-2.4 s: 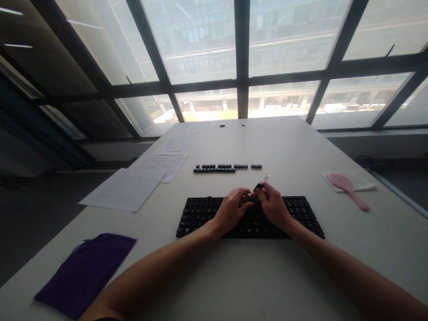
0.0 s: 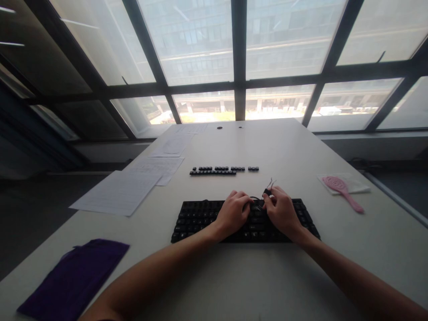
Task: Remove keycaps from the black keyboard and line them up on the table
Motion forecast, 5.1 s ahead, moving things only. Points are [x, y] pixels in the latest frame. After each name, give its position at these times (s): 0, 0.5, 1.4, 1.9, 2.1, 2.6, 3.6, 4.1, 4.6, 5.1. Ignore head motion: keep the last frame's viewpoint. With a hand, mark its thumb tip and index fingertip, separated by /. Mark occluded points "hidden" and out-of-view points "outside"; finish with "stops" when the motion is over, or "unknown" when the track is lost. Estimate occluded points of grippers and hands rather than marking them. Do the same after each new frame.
wide black keycap: hidden hidden hidden hidden [259, 207] [254, 203] [250, 198] [249, 202] [248, 201] [245, 199]
left hand: [249, 204]/[256, 204] [247, 203]/[254, 204] [254, 211]/[258, 207] [254, 210]/[258, 207] [257, 212]/[258, 205] [258, 209]/[257, 201] [254, 204]/[254, 194] [255, 211]/[253, 198] [256, 206]/[254, 202] [252, 210]/[251, 202]
right hand: [263, 193]/[263, 197] [266, 198]/[270, 209] [258, 200]/[256, 201] [259, 198]/[258, 199] [265, 195]/[263, 198] [265, 192]/[263, 194] [258, 197]/[256, 195] [257, 200]/[253, 202] [255, 200]/[252, 202] [259, 195]/[257, 198]

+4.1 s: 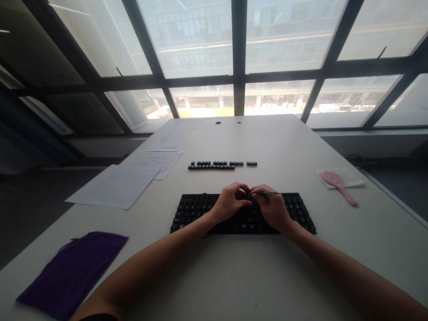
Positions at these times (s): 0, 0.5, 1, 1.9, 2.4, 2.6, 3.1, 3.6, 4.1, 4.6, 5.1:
wire keycap puller with black handle: [263, 193] [261, 193] [263, 189] [264, 189] [262, 190] [263, 189] [265, 189] [265, 187] [265, 188] [265, 188] [279, 174]
wide black keycap: [247, 195] [246, 195] [243, 193] [241, 190] [243, 188] [244, 189] [245, 191] [242, 173] [239, 168] stops
left hand: [253, 204]/[251, 191] [254, 199]/[252, 196] [250, 204]/[249, 196] [240, 193]/[247, 185] [244, 192]/[248, 184] [248, 192]/[252, 186] [246, 195]/[250, 192] [244, 174]/[246, 173] [240, 168]/[242, 167] [241, 168]/[243, 166] [249, 172]/[249, 173]
right hand: [255, 193]/[251, 195] [253, 193]/[250, 196] [257, 188]/[255, 192] [257, 187]/[256, 191] [255, 190]/[252, 193] [255, 191]/[251, 193] [256, 189]/[251, 190] [256, 187]/[251, 191] [256, 187]/[251, 191] [257, 187]/[253, 192] [269, 175]/[268, 179]

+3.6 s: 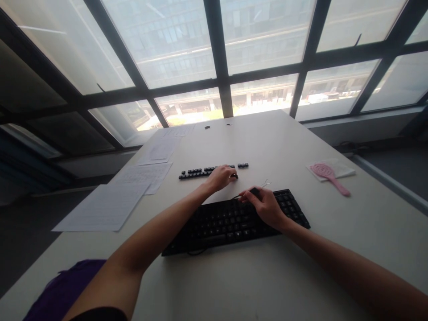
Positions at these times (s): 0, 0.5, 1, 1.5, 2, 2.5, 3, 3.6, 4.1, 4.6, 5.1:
wire keycap puller with black handle: [255, 191] [255, 191] [255, 191] [267, 175] [258, 189] [252, 195] [260, 185] stops
small black keycap: hidden hidden hidden hidden hidden hidden [251, 195] [252, 199] [241, 177] [239, 170] [240, 170]
left hand: [236, 178]/[238, 176] [232, 172]/[234, 171] [233, 171]/[234, 170] [239, 176]/[240, 177] [246, 204]/[249, 200] [252, 208]/[252, 204] [252, 202]/[253, 195] [253, 205]/[260, 201] [242, 178]/[243, 176] [240, 170]/[242, 168] [249, 195]/[253, 196]
right hand: [246, 192]/[242, 196] [246, 192]/[242, 196] [246, 192]/[244, 197] [257, 178]/[257, 181] [254, 195]/[253, 199] [251, 199]/[251, 201] [253, 189]/[254, 193] [255, 189]/[258, 195] [255, 189]/[255, 195] [256, 187]/[256, 193] [256, 191]/[256, 195]

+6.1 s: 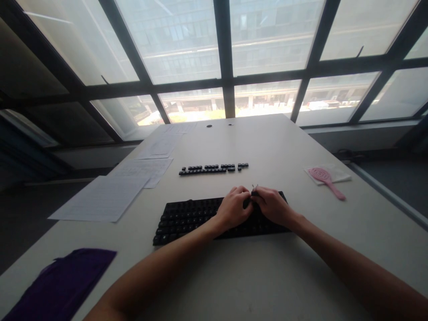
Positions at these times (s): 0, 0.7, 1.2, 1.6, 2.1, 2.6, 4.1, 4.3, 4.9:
wire keycap puller with black handle: [255, 193] [262, 184] [263, 182] [261, 183] [263, 183] [266, 181] [265, 183] [265, 183] [259, 188]
left hand: [252, 203]/[255, 200] [253, 200]/[254, 192] [253, 202]/[258, 198] [255, 200]/[254, 194] [256, 201]/[254, 195] [255, 205]/[256, 203] [251, 200]/[254, 193] stops
right hand: [255, 196]/[256, 203] [257, 187]/[257, 192] [258, 185]/[258, 191] [257, 186]/[257, 191] [256, 185]/[257, 191] [260, 182]/[259, 190] [260, 183]/[258, 191] [259, 184]/[258, 190] [254, 192]/[252, 193]

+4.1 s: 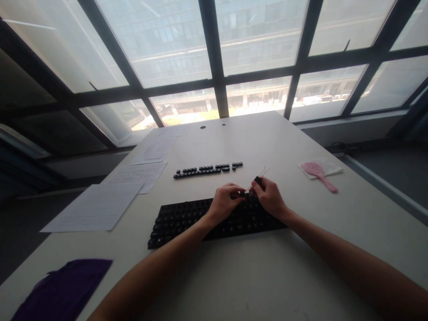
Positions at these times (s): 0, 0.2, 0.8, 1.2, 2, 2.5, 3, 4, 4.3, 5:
wire keycap puller with black handle: [258, 181] [257, 181] [252, 186] [250, 187] [253, 185] [252, 184] [253, 185] [254, 190] [256, 191] [262, 182]
small black keycap: [243, 193] [243, 191] [243, 191] [242, 193] [238, 173] [235, 169] stops
left hand: [245, 199]/[248, 192] [244, 194]/[246, 189] [249, 197]/[246, 191] [250, 198]/[244, 197] [240, 174]/[241, 172] [239, 168]/[240, 169] [235, 169]/[233, 164] [247, 199]/[251, 199] [257, 202]/[254, 199] [252, 197]/[254, 191]
right hand: [252, 182]/[252, 189] [252, 183]/[251, 189] [247, 191]/[246, 192] [246, 191]/[245, 193] [248, 189]/[249, 193] [248, 188]/[248, 192] [248, 188]/[248, 193] [252, 194]/[253, 199] [254, 194]/[255, 199] [256, 186]/[257, 188]

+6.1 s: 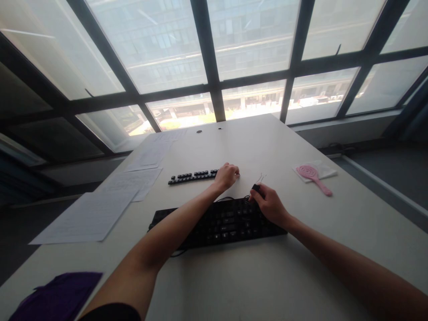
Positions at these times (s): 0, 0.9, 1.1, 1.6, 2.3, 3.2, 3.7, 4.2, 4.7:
wire keycap puller with black handle: [256, 187] [259, 188] [256, 196] [262, 190] [264, 187] [265, 186] [268, 185] [271, 180] [262, 197]
small black keycap: hidden hidden hidden [257, 203] [256, 199] [244, 173] stops
left hand: [238, 176]/[240, 176] [252, 196]/[255, 198] [251, 199]/[254, 201] [260, 206]/[259, 202] [255, 204]/[263, 196] [245, 176]/[245, 174] [245, 173]/[243, 165] [258, 198]/[259, 201] [252, 200]/[258, 200]
right hand: [251, 191]/[252, 197] [257, 192]/[259, 198] [254, 199]/[257, 205] [259, 193]/[261, 198] [260, 190]/[262, 194] [260, 189]/[260, 196] [263, 186]/[262, 193] [266, 183]/[266, 188] [261, 198]/[262, 205]

